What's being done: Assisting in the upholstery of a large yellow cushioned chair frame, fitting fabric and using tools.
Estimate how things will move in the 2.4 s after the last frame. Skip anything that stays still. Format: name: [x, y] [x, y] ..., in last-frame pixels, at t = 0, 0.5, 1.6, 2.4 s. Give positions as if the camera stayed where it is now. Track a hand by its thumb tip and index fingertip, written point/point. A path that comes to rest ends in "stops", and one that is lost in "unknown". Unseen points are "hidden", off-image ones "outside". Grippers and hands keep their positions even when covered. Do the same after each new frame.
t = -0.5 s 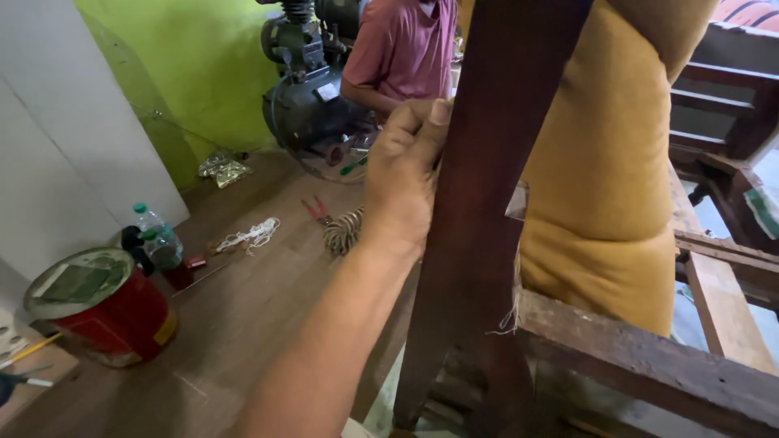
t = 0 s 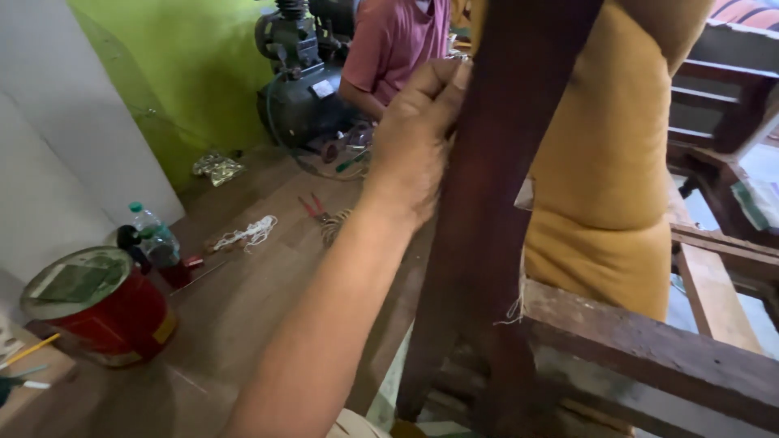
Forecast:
yellow upholstery cushion: [602, 164] [594, 144] [579, 133] [589, 130]
left hand: [460, 74]/[481, 78] [454, 74]/[471, 87] [439, 76]/[457, 97] [429, 74]/[450, 87]

